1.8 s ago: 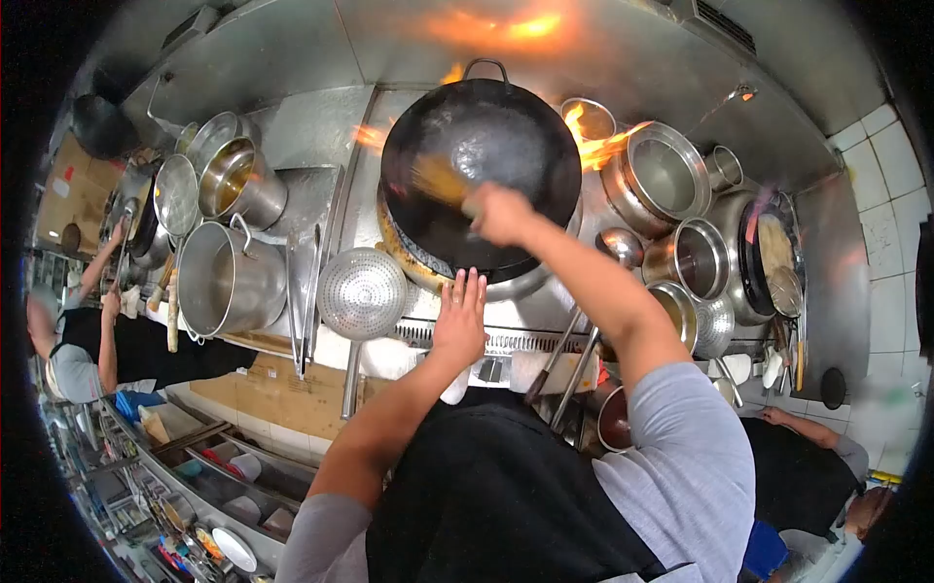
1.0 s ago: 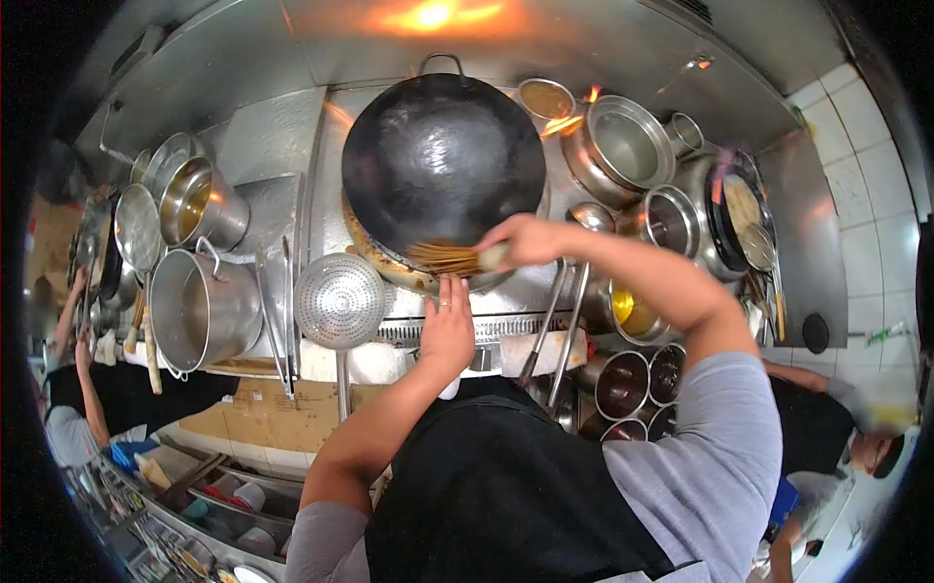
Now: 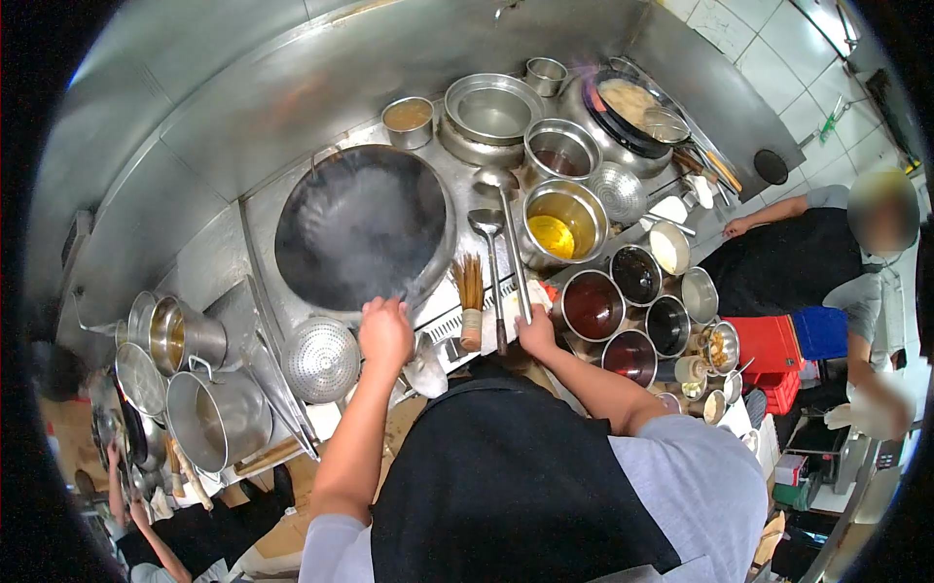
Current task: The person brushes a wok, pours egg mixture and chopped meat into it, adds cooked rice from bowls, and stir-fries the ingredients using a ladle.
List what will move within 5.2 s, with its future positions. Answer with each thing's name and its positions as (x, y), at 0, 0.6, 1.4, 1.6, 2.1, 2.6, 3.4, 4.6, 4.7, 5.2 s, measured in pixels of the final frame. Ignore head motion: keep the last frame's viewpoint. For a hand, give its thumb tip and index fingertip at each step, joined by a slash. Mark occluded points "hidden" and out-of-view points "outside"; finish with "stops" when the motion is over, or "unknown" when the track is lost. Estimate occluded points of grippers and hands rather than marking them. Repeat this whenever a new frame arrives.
long steel ladle: (495, 182) (574, 170) (584, 196) (574, 206) (575, 220) (560, 237) (518, 243) (351, 278) (352, 281) (381, 256)
left hand: (406, 308)/(396, 307) (407, 327)/(380, 287) (411, 334)/(381, 287) (413, 331)/(385, 284) (413, 332)/(387, 285) (417, 342)/(388, 294) (415, 347)/(383, 298) (442, 408)/(428, 383) (449, 407)/(438, 386) (472, 406)/(464, 394)
right hand: (517, 322)/(529, 313) (581, 362)/(597, 320) (594, 376)/(612, 334) (558, 384)/(578, 349) (554, 376)/(575, 344) (614, 305)/(611, 299) (667, 396)/(637, 374) (531, 369)/(493, 350) (537, 374)/(496, 357) (539, 377)/(503, 343)

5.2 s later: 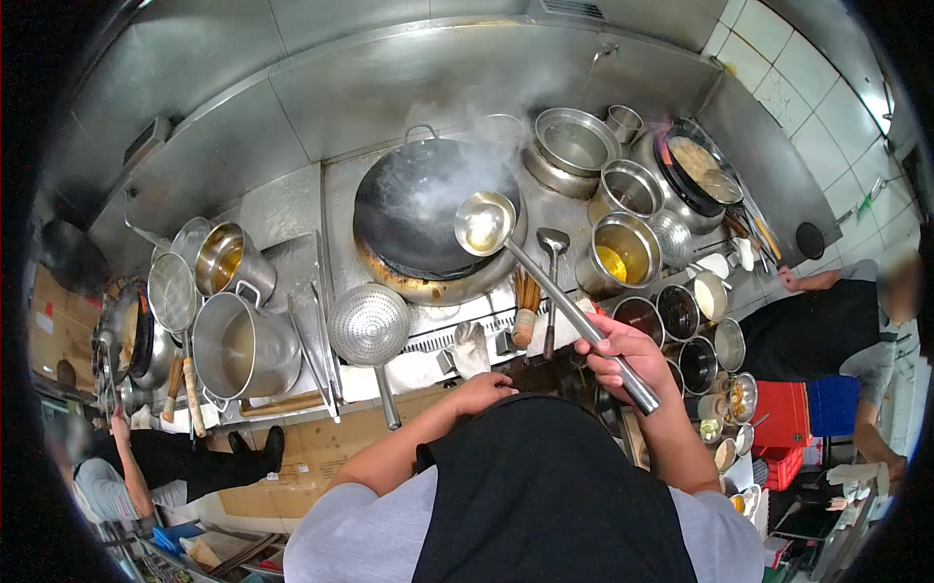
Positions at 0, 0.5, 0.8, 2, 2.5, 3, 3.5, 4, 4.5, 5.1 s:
long steel ladle: (485, 223) (486, 234) (502, 228) (650, 205) (761, 412) (762, 554) (754, 535) (756, 529) (758, 534) (756, 545)
left hand: (516, 392)/(508, 383) (508, 395)/(506, 396) (507, 398)/(509, 401) (525, 420)/(529, 428) (618, 519)/(607, 512) (654, 547)/(646, 543) (678, 535)/(670, 535) (680, 525)/(670, 524) (683, 524)/(673, 524) (663, 547)/(653, 546)
right hand: (608, 343)/(579, 315) (608, 341)/(579, 316) (591, 352)/(574, 319) (605, 359)/(618, 318) (659, 571)/(667, 529) outside outside/(683, 580) outside/(684, 580) outside/(699, 580) outside/(700, 577)

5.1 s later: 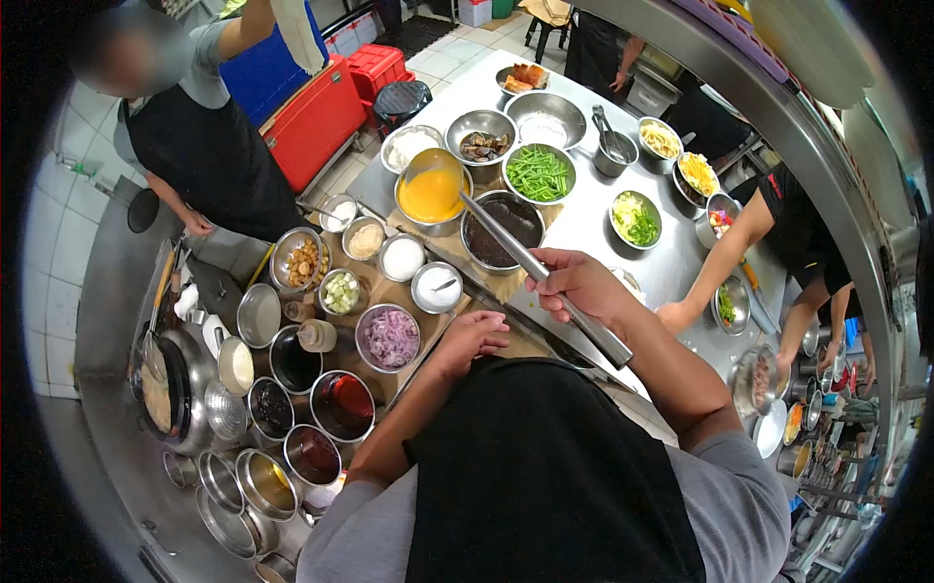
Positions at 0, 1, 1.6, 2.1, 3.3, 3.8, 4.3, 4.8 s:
long steel ladle: (436, 185) (466, 177) (487, 192) (554, 198) (370, 372) outside outside outside
small steel meat bowl: (756, 380) (756, 380) (756, 380) (756, 380) (385, 346) outside outside outside
left hand: (497, 318)/(502, 317) (578, 318)/(574, 324) (572, 313)/(570, 310) (648, 341)/(650, 353) (378, 269)/(370, 272) (351, 556)/(352, 554) outside outside
right hand: (542, 286)/(521, 260) (593, 238)/(570, 241) (606, 239)/(582, 241) (572, 260)/(564, 260) (618, 298)/(557, 319) (374, 569)/(362, 565) outside outside

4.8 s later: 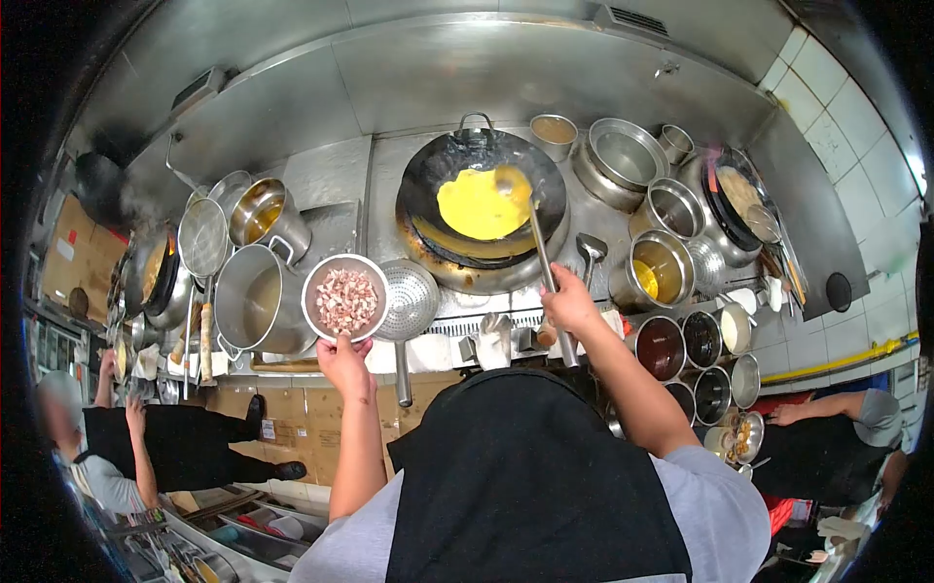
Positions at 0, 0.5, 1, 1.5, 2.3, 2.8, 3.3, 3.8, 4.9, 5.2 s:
long steel ladle: (511, 184) (487, 190) (483, 188) (494, 174) (522, 154) (508, 179) (505, 171) (507, 164) (710, 508) (705, 573)
small steel meat bowl: (346, 299) (344, 276) (371, 267) (434, 190) (423, 197) (400, 324) (391, 290) (415, 280) (650, 468) outside
left hand: (343, 333)/(339, 336) (337, 314)/(333, 321) (357, 308)/(352, 311) (410, 216)/(405, 223) (394, 226)/(392, 223) (386, 360)/(384, 351) (376, 327)/(374, 324) (394, 310)/(394, 306) (624, 464)/(633, 458) outside
right hand: (548, 286)/(549, 263) (526, 296)/(528, 270) (551, 271)/(542, 253) (548, 278)/(542, 255) (561, 262)/(559, 230) (588, 281)/(574, 247) (575, 278)/(563, 245) (563, 283)/(557, 246) outside outside

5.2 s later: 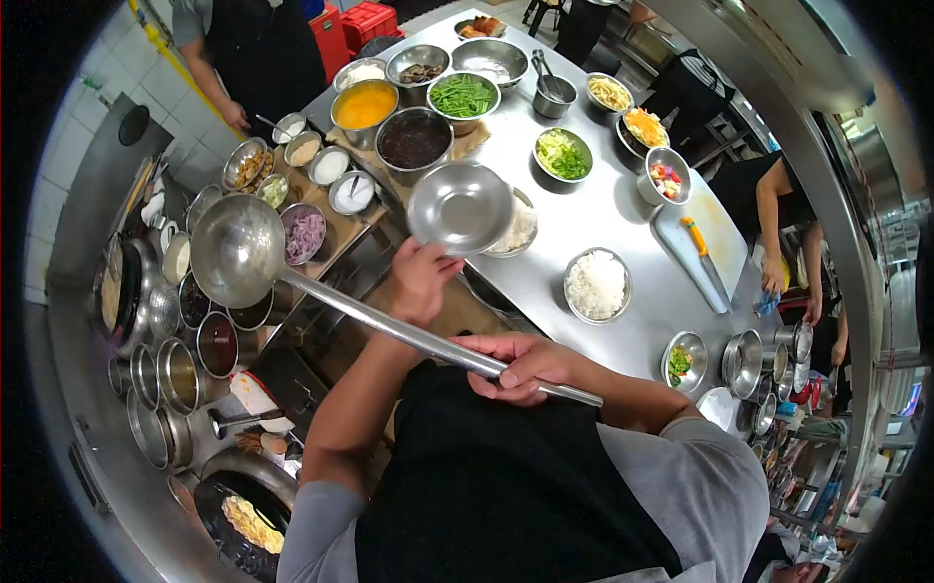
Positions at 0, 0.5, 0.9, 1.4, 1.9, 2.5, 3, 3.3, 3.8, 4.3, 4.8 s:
black wok: (245, 525) (245, 525) (245, 525) (245, 525) (245, 525) (245, 525) (249, 534) (253, 530) (256, 532) (243, 546) (243, 546)
long steel ladle: (238, 251) (177, 296) (140, 398) (164, 410) (142, 432) (167, 520) (150, 444) (208, 538) (223, 571) (221, 544) (221, 550)
small steel meat bowl: (460, 208) (494, 147) (494, 147) hidden hidden hidden hidden hidden hidden hidden hidden
left hand: (439, 241)/(438, 233) (450, 291)/(448, 283) (294, 441)/(296, 441) (270, 493)/(276, 491) (271, 505)/(274, 501) (271, 509)/(277, 505) (252, 529)/(253, 534) (240, 529)/(249, 528) (273, 500)/(279, 501) (242, 509)/(241, 505) (270, 531)/(265, 528)
right hand: (509, 383)/(446, 348) (463, 386)/(398, 352) (264, 397)/(235, 367) (201, 391)/(193, 383) (169, 386)/(165, 376) (170, 437)/(172, 447) (188, 362)/(167, 374) (191, 419)/(183, 442) (218, 479)/(213, 499) (209, 459)/(208, 477) (219, 473)/(215, 489)

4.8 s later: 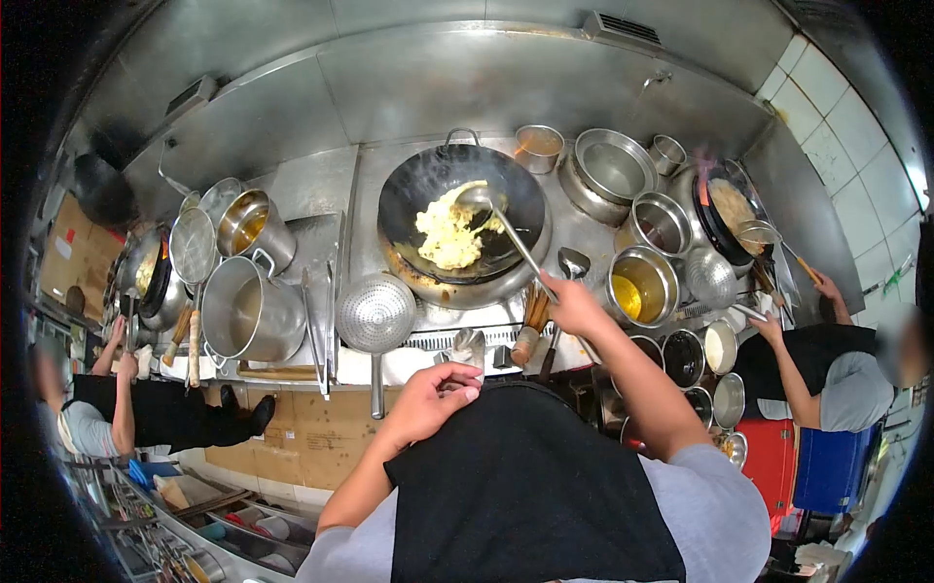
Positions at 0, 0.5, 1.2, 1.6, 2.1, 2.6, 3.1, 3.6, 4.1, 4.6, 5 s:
black wok: (461, 211) (461, 211) (466, 231) (468, 220) (468, 238) (465, 232) (467, 228) (467, 230) (465, 233) (462, 234) (465, 207)
long steel ladle: (479, 198) (467, 187) (437, 243) (474, 202) (482, 258) (476, 223) (470, 194) (476, 249) (474, 251) (470, 191) (582, 210)
left hand: (474, 394)/(479, 374) (498, 380)/(502, 363) (481, 297)/(472, 297) (484, 305)/(476, 308) (491, 301)/(481, 306) (485, 314)/(478, 317) (484, 322)/(475, 326) (485, 293)/(475, 298) (476, 302)/(466, 307) (471, 322)/(462, 324) (509, 356)/(506, 335)
right hand: (553, 306)/(540, 272) (527, 295)/(519, 262) (554, 346)/(535, 307) (547, 321)/(532, 283) (603, 378)/(584, 337) (575, 356)/(566, 314) (539, 317)/(532, 277) (571, 356)/(559, 327) (567, 378)/(559, 341) (544, 342)/(540, 301) (558, 358)/(576, 327)

